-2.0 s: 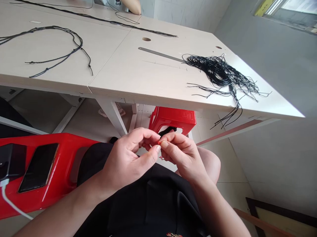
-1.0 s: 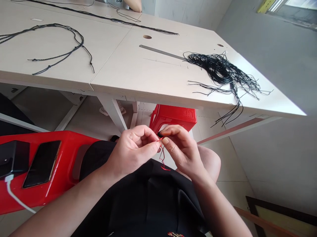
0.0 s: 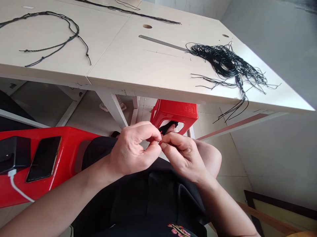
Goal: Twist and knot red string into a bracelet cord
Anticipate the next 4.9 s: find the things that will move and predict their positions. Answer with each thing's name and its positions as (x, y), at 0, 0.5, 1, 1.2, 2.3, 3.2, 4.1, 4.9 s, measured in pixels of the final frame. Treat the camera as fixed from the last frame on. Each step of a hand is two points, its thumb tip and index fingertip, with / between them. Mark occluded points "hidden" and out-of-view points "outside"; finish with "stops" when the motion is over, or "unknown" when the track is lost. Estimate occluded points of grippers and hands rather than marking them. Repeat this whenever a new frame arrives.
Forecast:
red string: (160, 143) (160, 147) (160, 145) (158, 139) (159, 140) (158, 136) (156, 50) (157, 52)
left hand: (155, 142)/(161, 148) (154, 148)/(156, 156) (154, 147)/(154, 135) (155, 143)/(154, 130) (156, 139)/(156, 145) (156, 138)/(155, 142) (136, 43)/(130, 44) (131, 50)/(131, 50)
right hand: (164, 144)/(164, 155) (163, 148)/(164, 155) (169, 139)/(163, 114) (159, 140)/(155, 139) (161, 138)/(165, 146) (158, 141)/(157, 139) (178, 51)/(181, 57) (183, 58)/(183, 61)

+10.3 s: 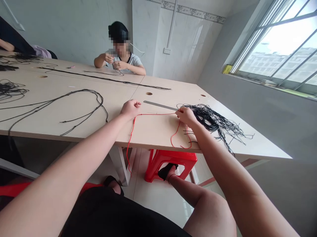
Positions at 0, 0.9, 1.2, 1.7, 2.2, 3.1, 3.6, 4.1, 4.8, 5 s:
red string: (157, 114) (149, 199) (152, 202) (158, 209) (162, 206) (166, 208) (166, 214) (160, 206) (157, 203) (160, 206)
left hand: (140, 107)/(142, 105) (146, 198)/(151, 198) (150, 202)/(154, 199) (155, 207)/(156, 214) (157, 213)/(161, 214) (164, 213)/(165, 209) (160, 210)/(166, 218) (157, 206)/(164, 202) (156, 205)/(161, 186) (156, 206)/(164, 188)
right hand: (177, 114)/(178, 116) (152, 198)/(154, 206) (156, 200)/(158, 207) (160, 204)/(161, 213) (165, 200)/(166, 209) (170, 209)/(167, 213) (169, 216)/(167, 221) (171, 205)/(160, 188) (165, 205)/(161, 207) (166, 207)/(163, 214)

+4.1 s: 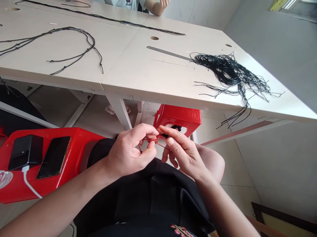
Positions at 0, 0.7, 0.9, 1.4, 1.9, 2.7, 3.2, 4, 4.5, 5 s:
red string: (156, 142) (153, 140) (155, 141) (160, 141) (160, 139) (160, 138) (150, 128) (166, 60) (165, 61) (166, 62)
left hand: (152, 142)/(159, 138) (152, 142)/(158, 126) (151, 142)/(160, 126) (154, 144)/(160, 134) (158, 142)/(160, 131) (154, 137)/(154, 129) (125, 126)/(122, 120) (146, 57)/(142, 51) (145, 60)/(143, 52) (144, 61)/(143, 53)
right hand: (166, 141)/(157, 129) (161, 142)/(156, 143) (161, 142)/(158, 147) (169, 137)/(167, 140) (168, 139)/(164, 142) (166, 138)/(167, 144) (179, 129)/(180, 137) (189, 59)/(191, 61) (189, 67)/(190, 68) (188, 68)/(190, 68)

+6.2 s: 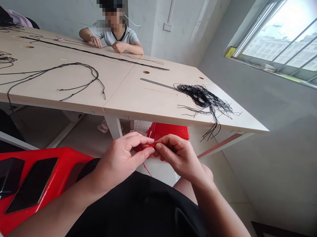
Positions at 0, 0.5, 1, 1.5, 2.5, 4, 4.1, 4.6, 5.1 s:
red string: (153, 145) (153, 148) (158, 150) (156, 150) (154, 151) (182, 166) (184, 168) (185, 170) (176, 165)
left hand: (153, 148)/(156, 144) (149, 147)/(151, 156) (154, 149)/(153, 154) (152, 150)/(155, 143) (151, 149)/(153, 142) (164, 164)/(160, 168) (168, 168)/(164, 171) (175, 174)/(173, 176) (171, 164)/(167, 170)
right hand: (156, 145)/(156, 151) (156, 152)/(156, 159) (160, 152)/(158, 155) (161, 151)/(162, 157) (158, 152)/(158, 157) (207, 167)/(206, 170) (206, 168)/(205, 171) (201, 170)/(199, 168) (206, 159)/(206, 157)

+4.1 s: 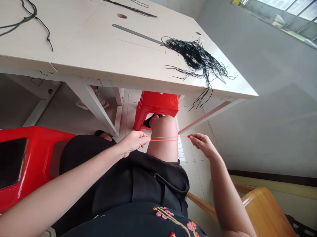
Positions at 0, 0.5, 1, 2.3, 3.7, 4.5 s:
red string: (168, 138) (170, 140) (159, 136) (140, 126) (135, 128) (132, 127)
left hand: (152, 139)/(148, 143) (158, 144)/(157, 146) (154, 135)/(149, 141) (135, 119)/(133, 125) (134, 131)/(131, 131) (131, 125)/(126, 122)
right hand: (189, 136)/(188, 139) (185, 138)/(184, 137) (190, 128)/(190, 127) (144, 138)/(140, 133) (139, 127)/(138, 131) (135, 134)/(134, 135)

